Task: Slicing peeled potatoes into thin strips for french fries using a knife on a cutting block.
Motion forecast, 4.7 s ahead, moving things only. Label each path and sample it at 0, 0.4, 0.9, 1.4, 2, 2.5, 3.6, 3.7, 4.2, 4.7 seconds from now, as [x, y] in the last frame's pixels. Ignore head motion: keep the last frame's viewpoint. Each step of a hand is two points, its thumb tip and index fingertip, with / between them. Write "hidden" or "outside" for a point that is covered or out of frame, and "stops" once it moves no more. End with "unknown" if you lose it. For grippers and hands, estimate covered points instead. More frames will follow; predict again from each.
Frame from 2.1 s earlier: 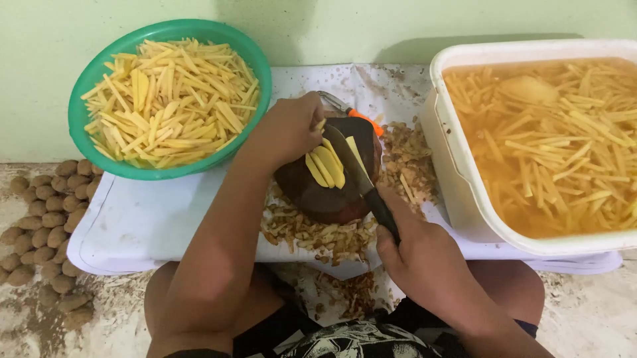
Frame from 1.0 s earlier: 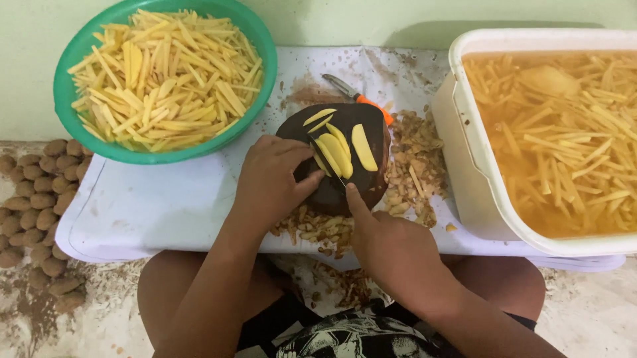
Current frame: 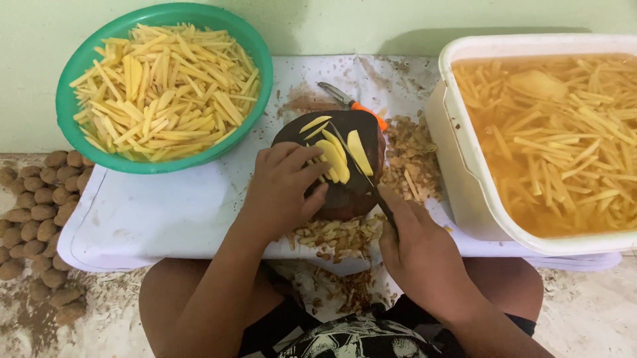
black-handled kitchen knife: [371, 184] [372, 185] [367, 190] [348, 194] [342, 199] [341, 198] [361, 179] [369, 180] [382, 171] [385, 172]
left hand: [324, 186]/[328, 166] [320, 177]/[328, 171] [303, 179]/[315, 162] [304, 184]/[319, 173] [310, 185]/[304, 167] [311, 186]/[303, 171] [314, 172]/[307, 159] [315, 169]/[310, 154] [340, 188]/[354, 175] [343, 185]/[349, 177]
right hand: [389, 233]/[386, 189] [392, 237]/[387, 189] [388, 244]/[386, 196] [368, 237]/[364, 195] [366, 241]/[357, 203] [361, 239]/[354, 202] [383, 224]/[378, 185] [390, 221]/[386, 184] [403, 214]/[401, 178] [406, 215]/[403, 181]

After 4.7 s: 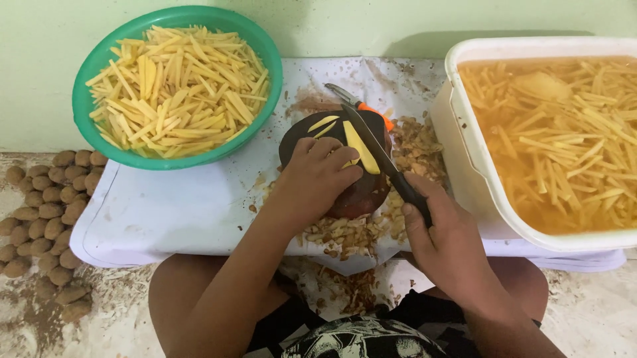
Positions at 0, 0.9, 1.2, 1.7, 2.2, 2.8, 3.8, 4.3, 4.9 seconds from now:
black-handled kitchen knife: [390, 169] [397, 172] [353, 196] [354, 191] [349, 185] [341, 186] [335, 185] [340, 188] [341, 189]
peeled potato slice: [345, 157] [342, 139] [309, 156] [316, 160] [313, 160] stops
left hand: [348, 182]/[354, 174] [337, 165]/[348, 152] [296, 166]/[314, 149] [314, 163]/[320, 160] [323, 183]/[311, 157] [319, 187]/[299, 153] [319, 184]/[299, 141] stops
right hand: [410, 212]/[408, 179] [415, 217]/[415, 183] [370, 233]/[365, 196] [375, 228]/[370, 192] [366, 219]/[363, 186] [356, 222]/[353, 187] [356, 231]/[344, 188] [353, 235]/[351, 192] [356, 228]/[351, 192]

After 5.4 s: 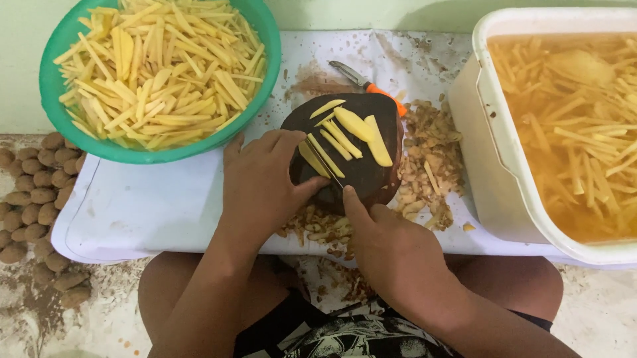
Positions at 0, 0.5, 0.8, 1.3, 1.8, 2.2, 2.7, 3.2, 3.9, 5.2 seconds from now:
black-handled kitchen knife: [340, 186] [342, 184] [348, 181] [351, 181] [345, 184] [340, 178] [357, 185] [343, 185] [384, 168] [454, 173]
peeled potato slice: [313, 159] [315, 157] [315, 156] [315, 157] [314, 159] [313, 159] [314, 159] [311, 157] [327, 155] hidden
peeled potato slice: [351, 123] [351, 123] [351, 123] [351, 123] [351, 123] [351, 123] [351, 123] [351, 123] [351, 123] [366, 124]
left hand: [322, 182]/[302, 136] [322, 181]/[301, 136] [323, 177]/[304, 151] [318, 178]/[303, 154] [315, 177]/[304, 155] [307, 170]/[306, 156] [304, 173]/[305, 154] [301, 175]/[302, 154] [321, 171]/[326, 146] [340, 147]/[350, 136]
right hand: [362, 238]/[351, 187] [366, 233]/[353, 185] [363, 221]/[364, 182] [369, 222]/[367, 184] [362, 231]/[357, 185] [359, 221]/[353, 177] [374, 227]/[375, 186] [363, 235]/[355, 185] [403, 211]/[396, 170] [465, 220]/[472, 178]

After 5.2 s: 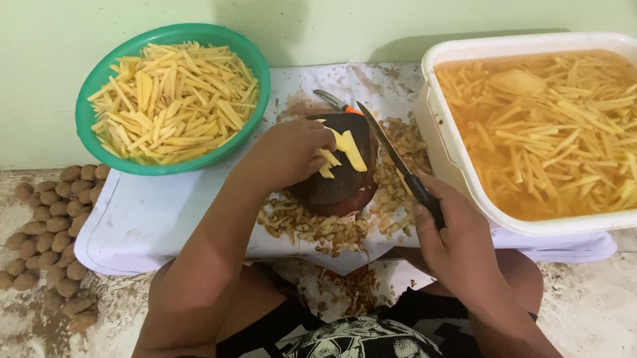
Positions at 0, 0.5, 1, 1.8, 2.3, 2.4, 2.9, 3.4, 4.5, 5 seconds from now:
black-handled kitchen knife: [406, 173] [409, 174] [399, 177] [330, 192] [324, 187] [324, 186] [321, 188] [323, 184] stops
peeled potato slice: [336, 139] [343, 144] [324, 136] [296, 172] [294, 170] [295, 170] [296, 169] [294, 168] stops
left hand: [317, 159]/[325, 150] [330, 140]/[352, 136] [315, 140]/[321, 122] [300, 185]/[289, 167] [301, 186]/[286, 152] [302, 185]/[286, 151] [300, 183]/[290, 149] [300, 183]/[286, 162] stops
right hand: [419, 213]/[421, 177] [420, 208]/[424, 177] [414, 212]/[415, 181] [348, 229]/[341, 192] [342, 225]/[333, 190] [344, 226]/[335, 188] [346, 233]/[332, 190] [338, 215]/[337, 182] [341, 228]/[329, 189] [340, 224]/[328, 187]

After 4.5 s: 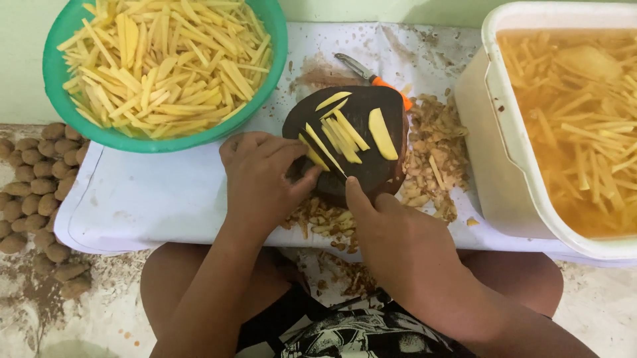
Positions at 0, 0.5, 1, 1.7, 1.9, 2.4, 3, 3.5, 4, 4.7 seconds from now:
black-handled kitchen knife: [344, 176] [347, 172] [346, 177] [351, 178] [352, 178] [346, 176] [333, 164] [369, 166] [367, 171] [364, 175]
left hand: [315, 168]/[306, 150] [316, 168]/[306, 149] [316, 168]/[306, 147] [317, 168]/[309, 149] [318, 168]/[310, 147] [317, 167]/[309, 144] [314, 167]/[304, 148] [323, 169]/[312, 137] [321, 164]/[317, 142] [321, 169]/[315, 148]
right hand: [368, 226]/[356, 180] [367, 222]/[357, 178] [367, 218]/[361, 177] [372, 216]/[368, 177] [373, 219]/[369, 179] [363, 213]/[362, 178] [354, 202]/[347, 158] [387, 204]/[388, 164] [387, 209]/[387, 169] [384, 212]/[382, 172]

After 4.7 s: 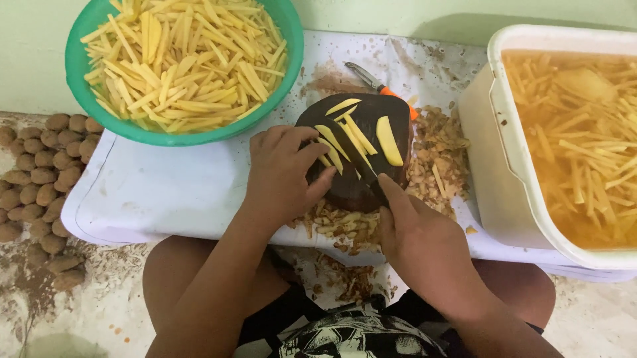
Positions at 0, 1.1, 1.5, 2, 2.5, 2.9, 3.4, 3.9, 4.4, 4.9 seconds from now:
black-handled kitchen knife: [371, 178] [375, 187] [375, 178] [384, 180] [403, 176] [391, 185] [384, 186] [411, 192] [372, 187] [374, 184]
narrow potato slice: [332, 140] [332, 140] [332, 140] [332, 140] [332, 140] [332, 140] [332, 140] [346, 142] [320, 152] [324, 168]
left hand: [331, 171]/[326, 151] [331, 173]/[321, 142] [332, 173]/[321, 145] [350, 183]/[345, 168] [345, 186]/[361, 174] [304, 174]/[317, 160] [322, 162]/[320, 143] [331, 142]/[330, 135] [296, 151]/[294, 146] [296, 157]/[299, 153]
right hand: [389, 214]/[389, 177] [395, 222]/[394, 183] [393, 211]/[389, 175] [404, 215]/[402, 180] [424, 216]/[421, 177] [416, 229]/[414, 191] [405, 227]/[408, 190] [433, 238]/[435, 198] [393, 225]/[390, 186] [390, 218]/[388, 183]

